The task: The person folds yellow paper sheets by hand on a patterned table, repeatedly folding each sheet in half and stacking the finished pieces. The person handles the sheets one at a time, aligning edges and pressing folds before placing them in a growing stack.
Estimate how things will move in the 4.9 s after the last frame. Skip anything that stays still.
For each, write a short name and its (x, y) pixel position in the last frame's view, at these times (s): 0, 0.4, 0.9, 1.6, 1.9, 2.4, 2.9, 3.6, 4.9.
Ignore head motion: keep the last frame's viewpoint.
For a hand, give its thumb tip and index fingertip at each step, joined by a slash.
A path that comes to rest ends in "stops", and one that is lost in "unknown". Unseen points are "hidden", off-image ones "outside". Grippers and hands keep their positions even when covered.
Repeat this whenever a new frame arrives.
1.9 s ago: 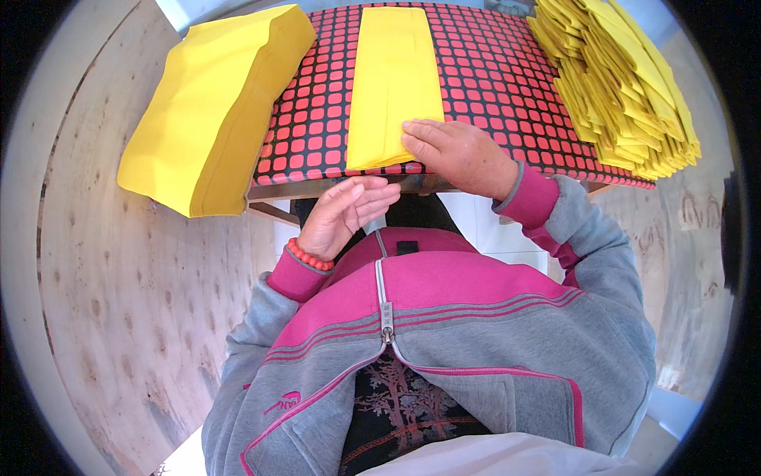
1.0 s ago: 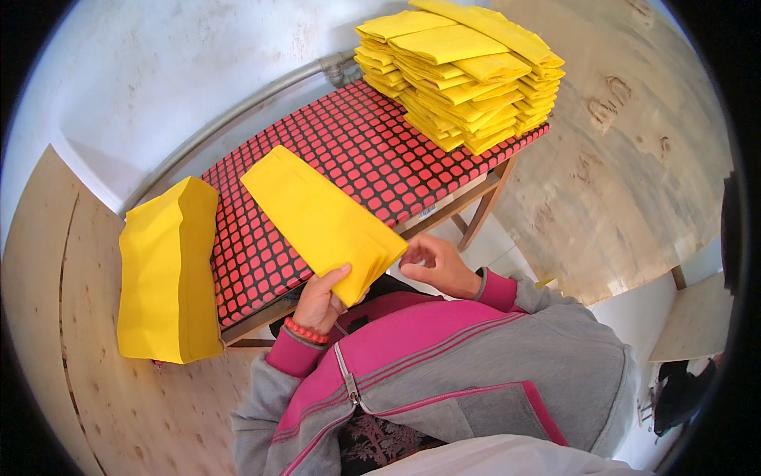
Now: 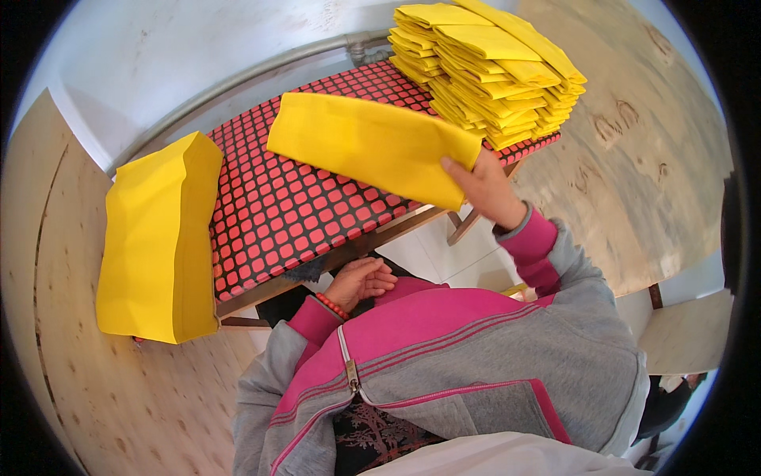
folded yellow paper bundle: (375, 145) (471, 14) (478, 21) (496, 31) (496, 31) (496, 31) (496, 31) hidden hidden
left hand: (376, 257)/(387, 270) (334, 260)/(350, 263) (326, 273)/(342, 278) (321, 277)/(335, 280) (303, 289)/(319, 290) (291, 306)/(305, 307) (294, 308)/(307, 308) (295, 311)/(308, 308) (225, 368)/(232, 360)
right hand: (443, 161)/(434, 147) (517, 35)/(510, 32) (527, 36)/(518, 38) (575, 81)/(565, 76) (548, 108)/(547, 106) (572, 80)/(582, 76) (558, 64)/(563, 58) (535, 132)/(523, 124) (329, 261)/(319, 250)

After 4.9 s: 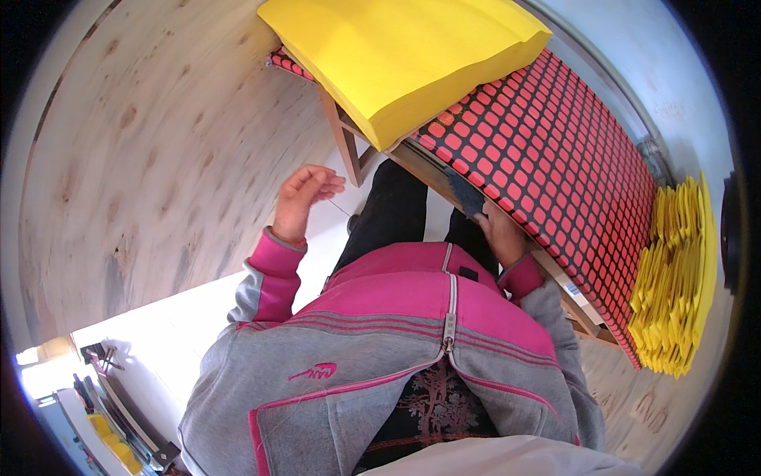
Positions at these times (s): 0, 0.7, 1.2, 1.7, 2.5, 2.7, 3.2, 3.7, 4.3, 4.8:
unfolded yellow paper sheets: (398, 42) (426, 39) (416, 50) (411, 46) (397, 62) stops
left hand: (318, 172)/(330, 174) (336, 73)/(365, 63) (339, 75)/(359, 61) (337, 91)/(349, 84) (342, 93)/(343, 84) (342, 97)/(349, 85) (345, 83)/(338, 75) (335, 95)/(354, 89) (333, 105)/(351, 88) (337, 102)/(348, 87)
right hand: (480, 216)/(486, 202) (401, 118)/(386, 95) (391, 107)/(378, 91) (388, 97)/(389, 87) (388, 101)/(395, 85) (385, 100)/(396, 82) (386, 104)/(391, 86) (384, 102)/(388, 86) (387, 101)/(397, 90) (401, 85)/(403, 80)

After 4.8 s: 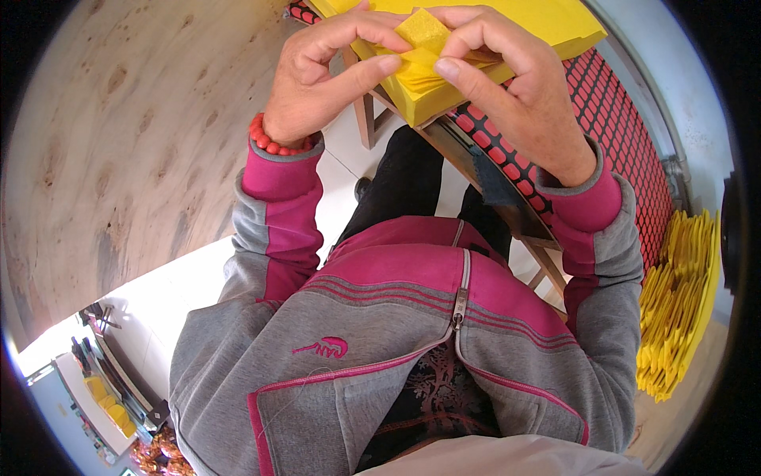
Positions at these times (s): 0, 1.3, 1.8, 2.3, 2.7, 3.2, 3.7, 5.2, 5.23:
unfolded yellow paper sheets: (430, 26) (452, 36) (464, 18) (440, 22) (430, 22) stops
left hand: (373, 64)/(388, 49) (359, 35)/(393, 29) (371, 39)/(410, 37) (368, 48)/(396, 47) (375, 56)/(390, 46) (366, 31)/(363, 19) (374, 55)/(383, 44) (364, 40)/(369, 29) (362, 40)/(369, 30)
right hand: (463, 60)/(464, 54) (502, 196)/(509, 191) (499, 144)/(513, 130) (444, 76)/(443, 55) (444, 73)/(455, 57) stops

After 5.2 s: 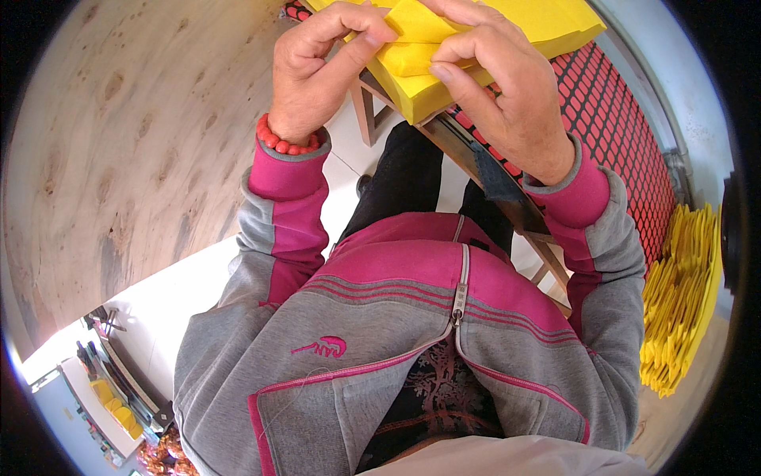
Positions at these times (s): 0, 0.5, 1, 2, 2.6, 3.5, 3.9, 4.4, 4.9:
unfolded yellow paper sheets: (424, 19) (424, 19) (425, 21) (400, 55) (428, 36) (442, 16) (426, 12) (415, 15) (423, 16)
left hand: (356, 39)/(364, 29) (361, 64)/(386, 49) (360, 60)/(382, 47) (357, 20)/(349, 8) (358, 29)/(384, 26) (366, 35)/(401, 37) (363, 37)/(399, 40) (371, 51)/(393, 43) (375, 37)/(376, 10)
right hand: (442, 71)/(454, 56) (439, 69)/(454, 57) (440, 68)/(455, 61) (533, 153)/(538, 120) (497, 198)/(499, 186) (459, 98)/(452, 69) (438, 85)/(438, 63) (440, 69)/(448, 51) (439, 72)/(447, 57)

